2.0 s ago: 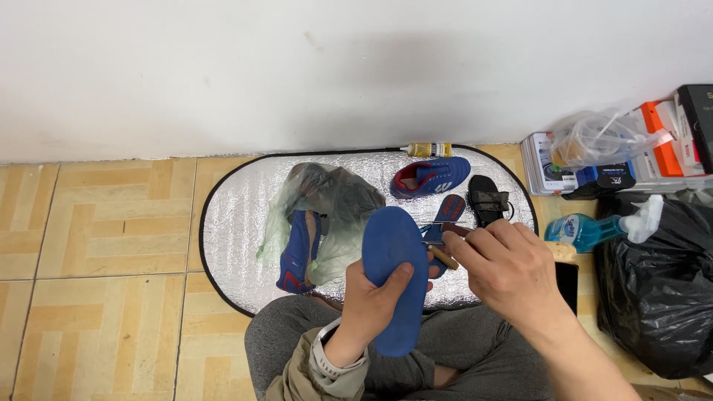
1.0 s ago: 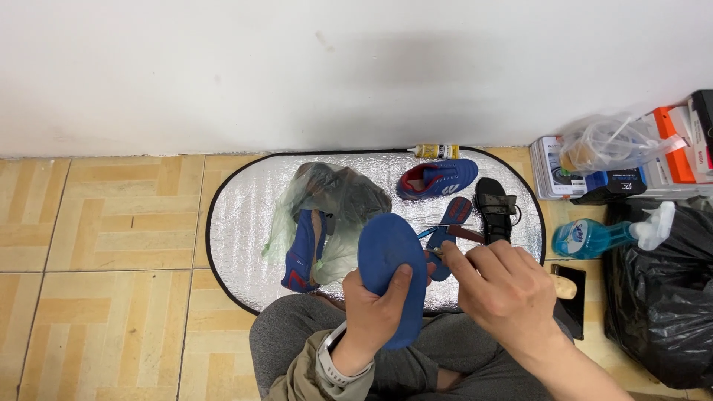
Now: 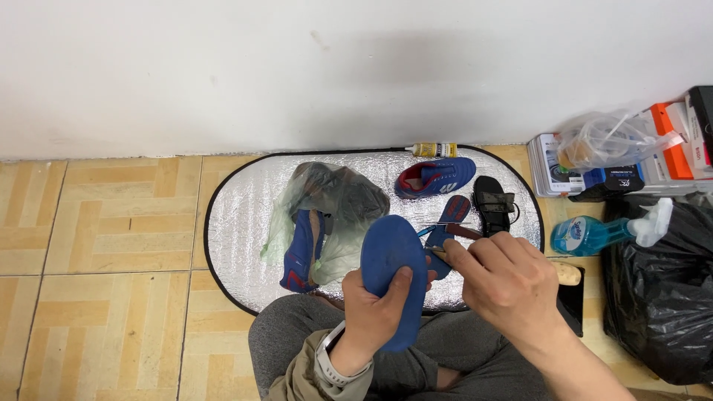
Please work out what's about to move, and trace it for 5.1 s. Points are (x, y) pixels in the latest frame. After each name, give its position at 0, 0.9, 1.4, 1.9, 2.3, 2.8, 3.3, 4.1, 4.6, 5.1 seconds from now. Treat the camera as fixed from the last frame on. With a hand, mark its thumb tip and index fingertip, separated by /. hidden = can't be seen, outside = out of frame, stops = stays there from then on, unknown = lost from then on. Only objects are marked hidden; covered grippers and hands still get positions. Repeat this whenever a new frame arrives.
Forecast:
blue shoe insole: (396, 281) (398, 280) (398, 282) (399, 284) (402, 284) (404, 284) (403, 283) (409, 287) (418, 289) (419, 288)
awl with long pale wooden handle: (563, 273) (562, 271) (560, 272) (567, 272) (566, 274) (570, 280) (568, 285) (576, 289) (593, 300) (601, 301)
left hand: (410, 273)/(418, 264) (412, 272)/(420, 267) (349, 256)/(410, 240) (369, 247)/(421, 228) (370, 248)/(427, 229) (377, 252)/(429, 234) (379, 252)/(427, 236) (386, 253)/(434, 235) (392, 254)/(445, 238) (391, 253)/(446, 247)
right hand: (467, 253)/(451, 246) (471, 257)/(453, 250) (471, 257)/(450, 251) (474, 255)/(455, 250) (474, 259)/(458, 255) (473, 257)/(459, 258) (474, 264)/(459, 261) (489, 267)/(468, 257) (495, 267)/(479, 260) (502, 267)/(484, 257)

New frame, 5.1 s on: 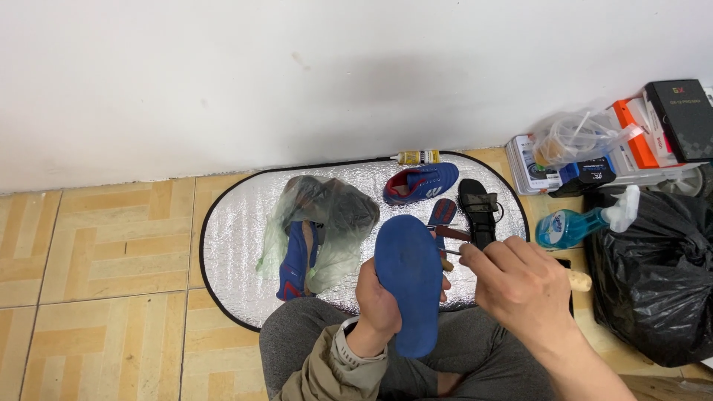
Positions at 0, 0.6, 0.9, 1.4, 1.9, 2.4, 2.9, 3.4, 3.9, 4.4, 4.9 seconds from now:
blue shoe insole: (410, 284) (408, 286) (402, 284) (394, 272) (381, 267) (378, 267) stops
awl with long pale wooden handle: (575, 280) (565, 277) (552, 277) (552, 278) (415, 267) (406, 260) (402, 260) (402, 259) (397, 261) (398, 259) (403, 256)
left hand: (381, 253)/(432, 243) (379, 255)/(428, 235) (374, 255)/(422, 234) (367, 252)/(405, 231) (357, 261)/(390, 230) (354, 266)/(391, 235) (353, 269)/(390, 239) stops
right hand: (484, 256)/(467, 248) (479, 258)/(462, 249) (476, 259)/(453, 250) (469, 255)/(455, 245) (416, 280)/(417, 271) (410, 275)/(410, 267) (406, 274)/(405, 264) (406, 272)/(404, 265) (400, 275)/(399, 267) (401, 274)/(401, 267) (404, 270)/(405, 266)

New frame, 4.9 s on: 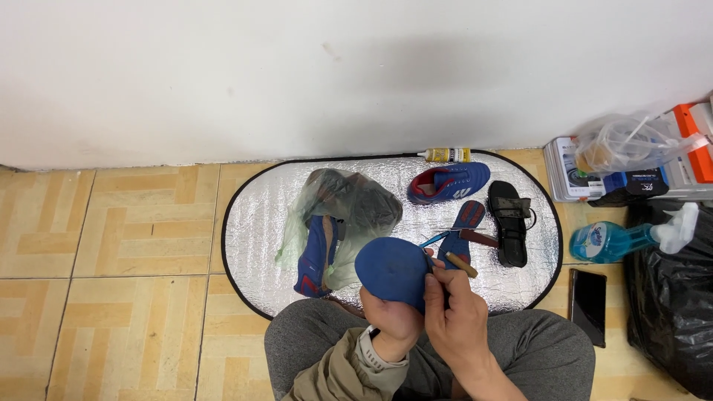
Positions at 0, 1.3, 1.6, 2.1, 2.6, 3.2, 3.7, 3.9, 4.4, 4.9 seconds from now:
blue shoe insole: (398, 274) (400, 271) (397, 271) (402, 274) (403, 274) (410, 281) (417, 288) (419, 290) stops
awl with long pale wooden handle: (430, 267) (422, 270) (421, 271) (444, 263) (430, 255) (446, 256) (584, 271) (591, 260) (591, 226) (554, 178)
left hand: (377, 273)/(411, 246) (383, 276)/(408, 252) (385, 276)/(408, 251) (382, 269)/(405, 245) (377, 267)/(401, 248) (386, 259)/(424, 250) (383, 251)/(430, 248) (385, 252)/(437, 252) (388, 252)/(439, 251) (392, 251)/(445, 252)
right hand: (430, 282)/(432, 278) (426, 285)/(428, 281) (426, 285)/(428, 280) (443, 277)/(450, 266) (443, 272)/(435, 255) (472, 269)/(457, 253) (489, 265)/(470, 256) (498, 262)/(479, 255) (504, 253)/(480, 247) (488, 245)/(473, 242)

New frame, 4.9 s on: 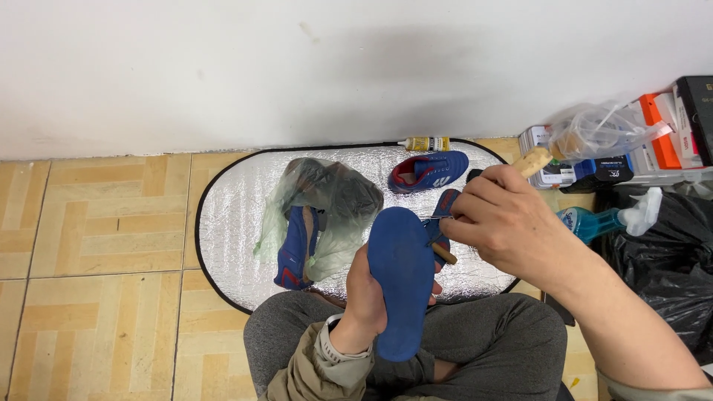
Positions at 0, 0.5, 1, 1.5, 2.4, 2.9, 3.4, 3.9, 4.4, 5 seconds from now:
awl with long pale wooden handle: (529, 164) (514, 165) (505, 166) (508, 159) (500, 174) (505, 167) (510, 164) (518, 159) (518, 158) (509, 177)
right hand: (467, 232)/(452, 228) (460, 237)/(453, 231) (468, 240)/(454, 241) (456, 242)/(452, 234) (458, 253)/(448, 245) (458, 250)/(445, 243) (450, 246)/(445, 243) (469, 239)/(452, 231) (466, 239)/(451, 230) (463, 250)/(448, 243)

